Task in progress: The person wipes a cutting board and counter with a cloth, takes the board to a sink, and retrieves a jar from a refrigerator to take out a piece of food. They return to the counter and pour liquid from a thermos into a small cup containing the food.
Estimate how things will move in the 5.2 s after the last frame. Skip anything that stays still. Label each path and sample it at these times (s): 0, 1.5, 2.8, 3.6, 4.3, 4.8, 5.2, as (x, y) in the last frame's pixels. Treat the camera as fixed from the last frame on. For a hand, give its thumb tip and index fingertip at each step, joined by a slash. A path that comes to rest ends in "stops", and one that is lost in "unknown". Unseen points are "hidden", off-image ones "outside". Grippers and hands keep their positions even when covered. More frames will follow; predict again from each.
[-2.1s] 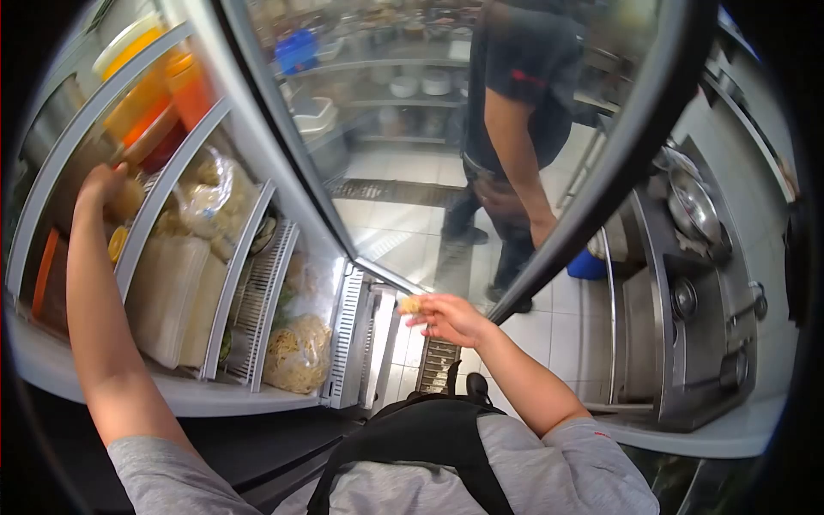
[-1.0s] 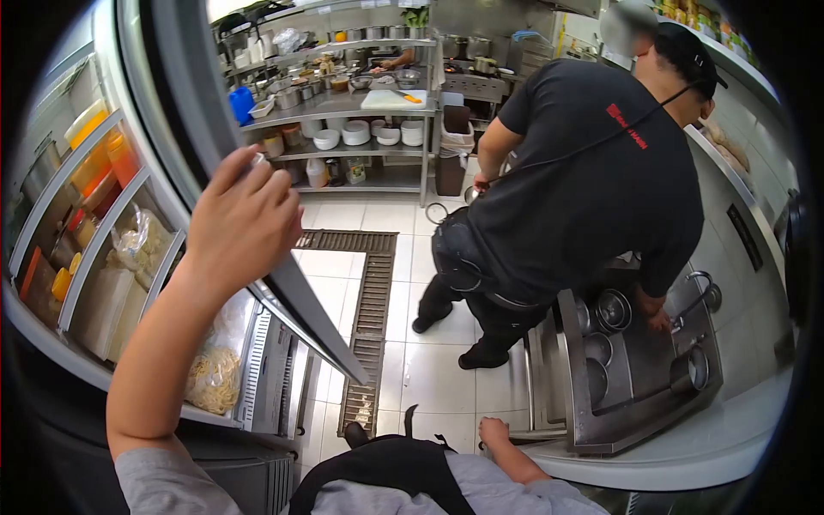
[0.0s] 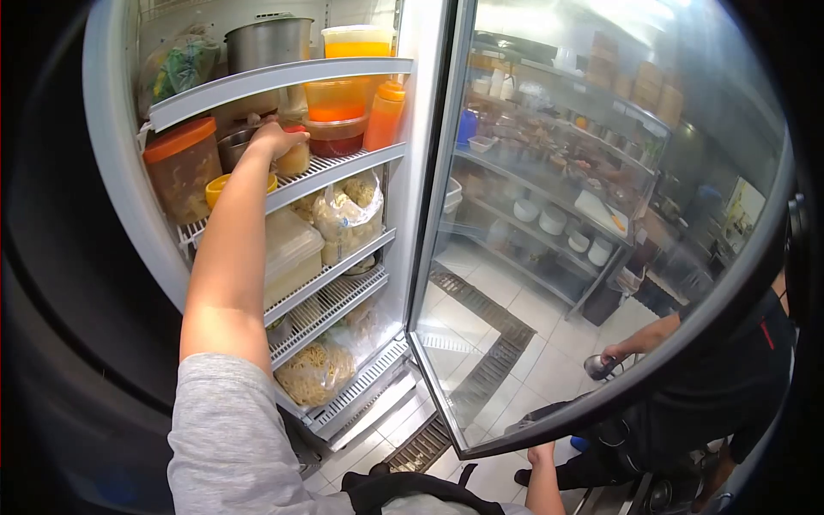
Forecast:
glass refrigerator door: (573, 225) (313, 229) hidden hidden hidden hidden hidden
small jar with red lid: (292, 152) (395, 140) hidden hidden hidden hidden hidden
left hand: (304, 134)/(279, 117) (348, 413)/(320, 404) (414, 239)/(411, 239) (344, 89)/(344, 87) (250, 131)/(247, 130) (227, 152)/(219, 155) (220, 146)/(212, 145)
right hand: (533, 419)/(531, 419) (531, 374)/(530, 374) (501, 223)/(501, 224) (373, 158)/(374, 159) (329, 147)/(330, 147) (227, 145)/(226, 146) (218, 142)/(215, 142)

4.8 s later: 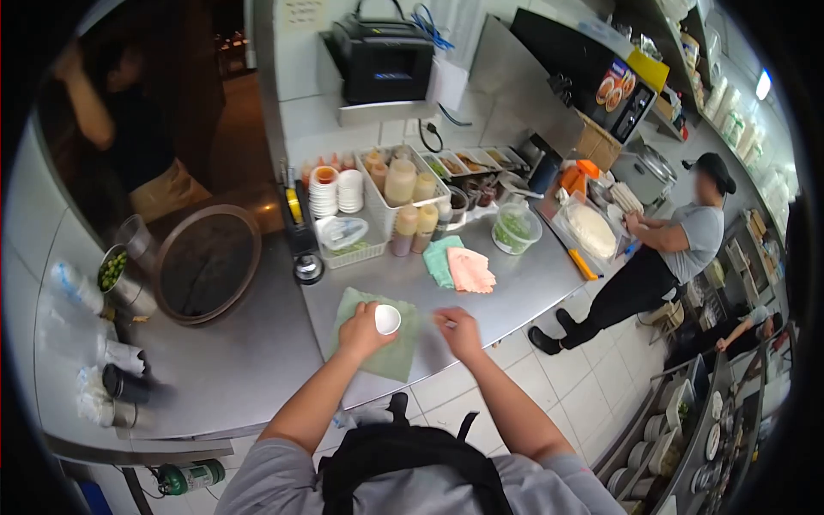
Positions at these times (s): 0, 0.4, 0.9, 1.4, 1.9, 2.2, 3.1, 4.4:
small white cup: (386, 319) (436, 282) (453, 291) (456, 293) (455, 293) (460, 293) (462, 293) (456, 300)
steel thermos with black top: hidden hidden hidden hidden hidden hidden (596, 187) (503, 298)
left hand: (396, 330)/(378, 299) (443, 290)/(435, 259) (468, 303)/(446, 267) (472, 301)/(449, 272) (471, 298)/(440, 279) (480, 297)/(453, 288) (481, 298)/(460, 290) (464, 312)/(442, 292)
right hand: (441, 320)/(441, 313) (446, 275)/(438, 264) (469, 277)/(462, 261) (470, 278)/(465, 268) (572, 161)/(569, 160) (562, 139)/(559, 138) (613, 180)/(617, 185) (477, 276)/(454, 267)

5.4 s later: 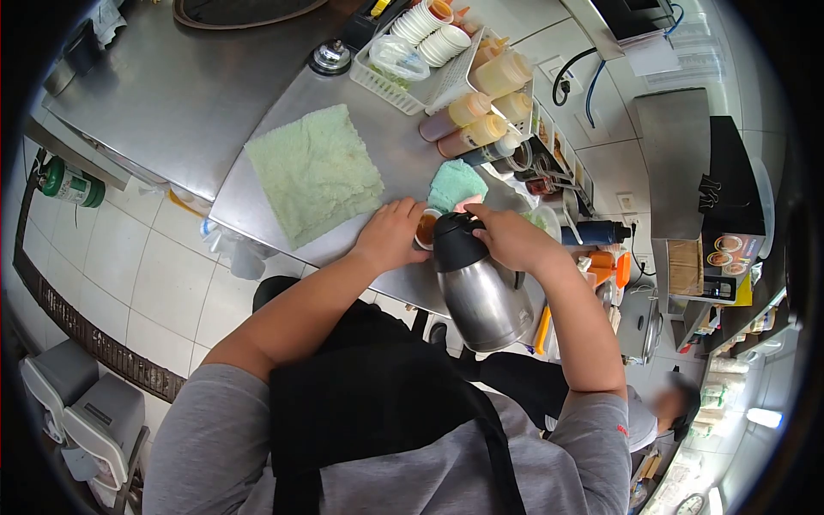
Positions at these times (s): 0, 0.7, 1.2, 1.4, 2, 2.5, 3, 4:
small white cup: (429, 229) (429, 233) (428, 236) (425, 233) (412, 217) (305, 66) (257, 9) outside
steel thermos with black top: (476, 283) (483, 291) (501, 310) (520, 313) (512, 305) (495, 295) (504, 296) (493, 413)
left hand: (425, 248)/(425, 203) (429, 252)/(432, 208) (436, 257)/(444, 216) (436, 257)/(444, 215) (431, 249)/(440, 205) (316, 75)/(321, 33) (269, 9)/outside (342, 198)/(353, 157)
right hand: (480, 231)/(472, 201) (497, 247)/(499, 206) (523, 281)/(538, 239) (540, 296)/(560, 258) (531, 329)/(548, 311) (534, 328)/(544, 318) (516, 340)/(532, 336) (497, 426)/(492, 436)

